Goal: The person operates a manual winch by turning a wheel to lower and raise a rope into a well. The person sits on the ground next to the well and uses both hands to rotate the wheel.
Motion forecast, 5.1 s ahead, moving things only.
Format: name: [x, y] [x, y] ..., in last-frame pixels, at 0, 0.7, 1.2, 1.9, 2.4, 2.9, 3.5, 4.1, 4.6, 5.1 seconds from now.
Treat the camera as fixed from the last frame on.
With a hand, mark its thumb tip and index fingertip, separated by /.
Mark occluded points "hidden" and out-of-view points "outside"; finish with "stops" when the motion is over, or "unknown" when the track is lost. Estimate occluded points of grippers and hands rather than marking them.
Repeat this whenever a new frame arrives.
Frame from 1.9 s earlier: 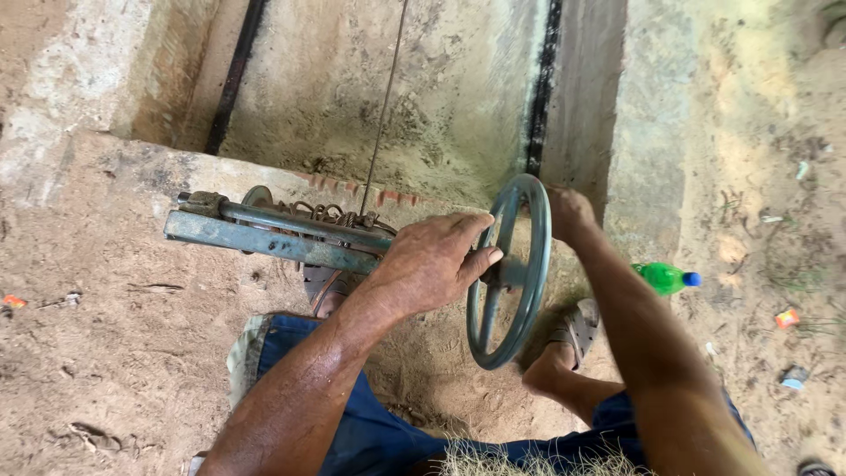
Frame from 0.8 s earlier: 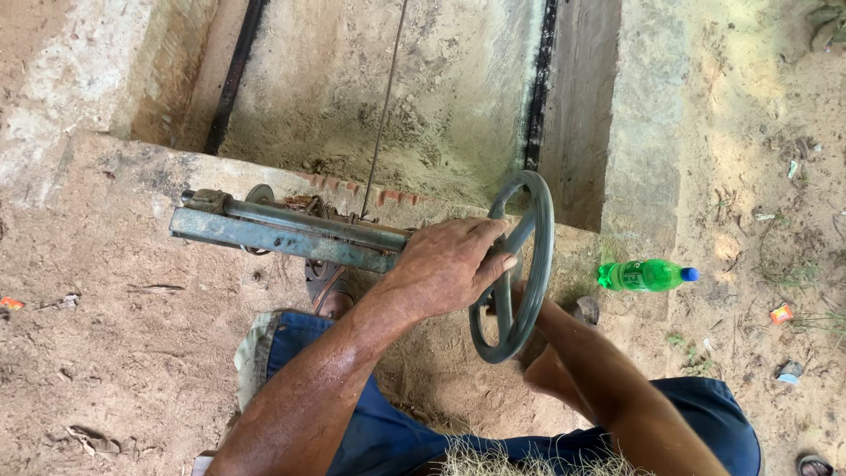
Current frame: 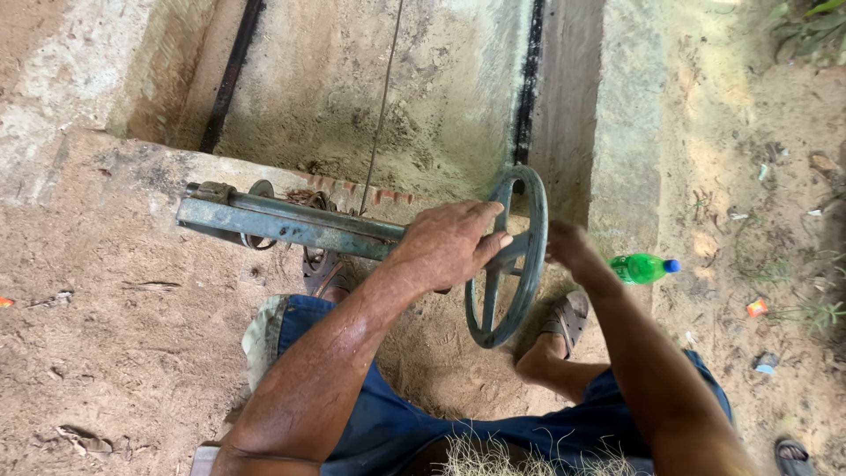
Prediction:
blue-grey metal winch handwheel: [506, 257] [501, 263] [492, 268] stops
left hand: [505, 242]/[493, 210] [494, 249]/[483, 220] [487, 261]/[477, 230] [480, 277]/[471, 245] [477, 280]/[466, 248] [473, 282]/[461, 252] stops
right hand: [539, 234]/[534, 232] [520, 248]/[520, 253] [505, 255]/[504, 255] [506, 251]/[501, 253] [507, 249]/[500, 248] [505, 249]/[498, 248] [506, 250]/[497, 246] stops

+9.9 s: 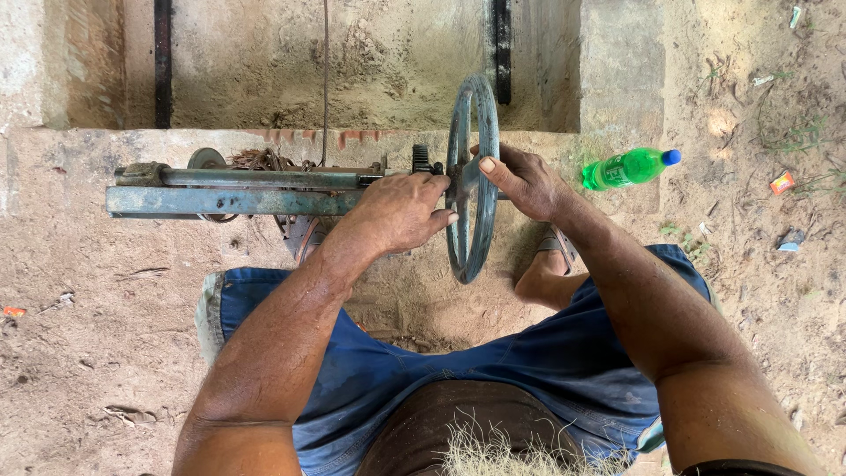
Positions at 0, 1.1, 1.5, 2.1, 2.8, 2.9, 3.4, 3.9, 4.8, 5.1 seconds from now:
blue-grey metal winch handwheel: [472, 178] [481, 172] [478, 161] [464, 155] [437, 133] [439, 133] [456, 110] [457, 117] [442, 122] [439, 135]
left hand: [451, 219]/[440, 183] [459, 192]/[447, 164] [459, 153]/[443, 131] [463, 64]/[448, 69] [461, 63]/[431, 42] [457, 76]/[426, 50] [464, 164]/[443, 135] [450, 214]/[446, 193] [462, 44]/[432, 63] [453, 93]/[431, 99]
right hand: [484, 161]/[480, 152] [489, 148]/[488, 135] [481, 168]/[481, 149] [472, 227]/[460, 173] [469, 193]/[450, 151] [479, 163]/[462, 131] [478, 80]/[471, 77] [463, 130]/[462, 132] [444, 219]/[445, 202] [472, 142]/[470, 148]

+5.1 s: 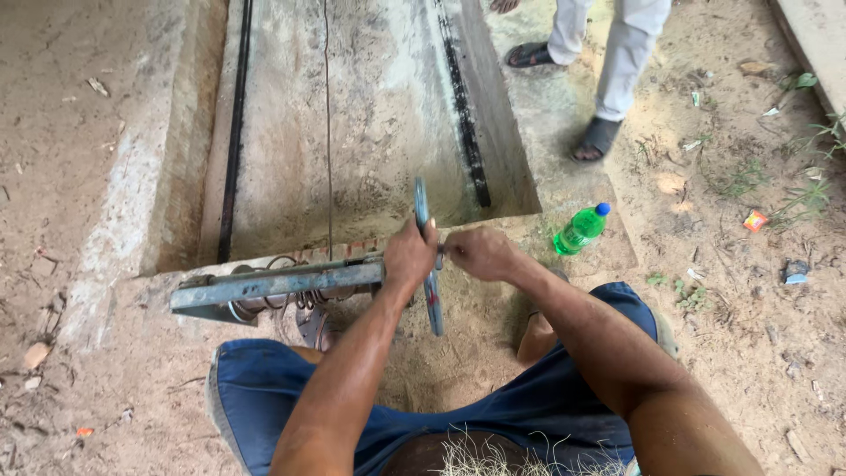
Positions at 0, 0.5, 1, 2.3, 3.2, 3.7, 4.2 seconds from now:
left hand: [430, 225]/[420, 233] [445, 288]/[429, 273] [418, 269]/[417, 263] [437, 260]/[413, 242] [415, 285]/[408, 270] [423, 197]/[412, 208] [424, 216]/[409, 218]
right hand: [451, 255]/[453, 260] [434, 227]/[435, 227] [438, 270]/[441, 270] [449, 224]/[451, 228] [426, 275]/[426, 268] [427, 288]/[431, 285] [439, 290]/[433, 284]

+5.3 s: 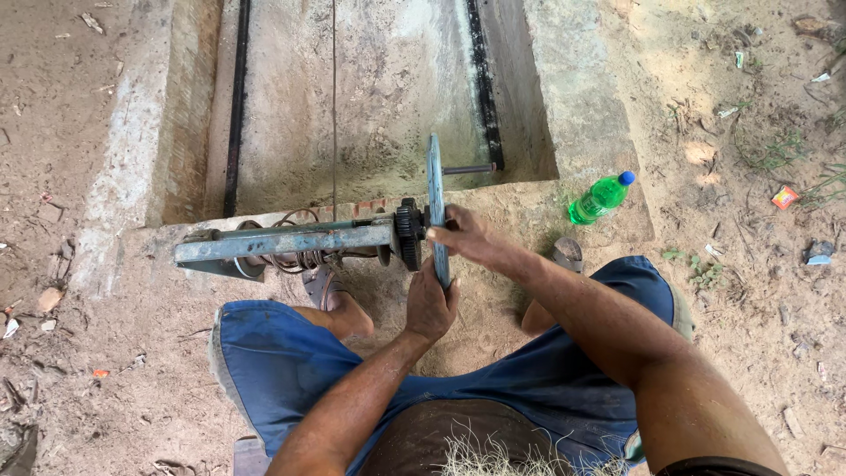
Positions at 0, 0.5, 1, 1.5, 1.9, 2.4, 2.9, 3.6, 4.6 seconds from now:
left hand: [457, 284]/[436, 255] [427, 278]/[432, 252] [445, 162]/[425, 167] [447, 182]/[427, 181] [454, 230]/[434, 211] [461, 290]/[448, 257] [420, 236]/[413, 218] [450, 194]/[432, 189] [414, 239]/[418, 236]
right hand: [431, 231]/[437, 231] [432, 250]/[441, 218] [439, 267]/[444, 253] [466, 245]/[456, 241] [456, 190]/[461, 185] [443, 220]/[448, 227] [447, 266]/[453, 261] [461, 276]/[476, 279] [443, 255]/[453, 255]

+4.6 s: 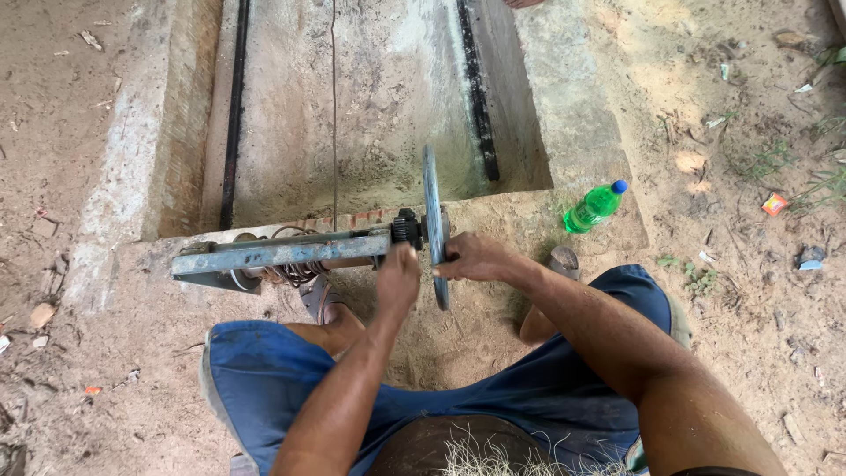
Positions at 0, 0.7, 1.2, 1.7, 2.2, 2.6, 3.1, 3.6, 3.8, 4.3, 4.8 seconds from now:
left hand: [410, 255]/[414, 252] [437, 185]/[425, 199] [443, 251]/[427, 240] [449, 290]/[424, 261] [415, 215]/[396, 200] [438, 173]/[412, 177] [434, 199]/[418, 196] [443, 246]/[423, 224] [449, 267]/[425, 243] [456, 309]/[429, 268] [429, 311]/[426, 276]
right hand: [439, 272]/[449, 272] [456, 259]/[462, 268] [447, 202]/[450, 203] [431, 226]/[437, 234] [431, 244]/[437, 251] [430, 274]/[438, 273] [447, 274]/[442, 272] [440, 212]/[445, 212] [433, 214]/[437, 214] [433, 241]/[442, 248] [431, 250]/[440, 254]

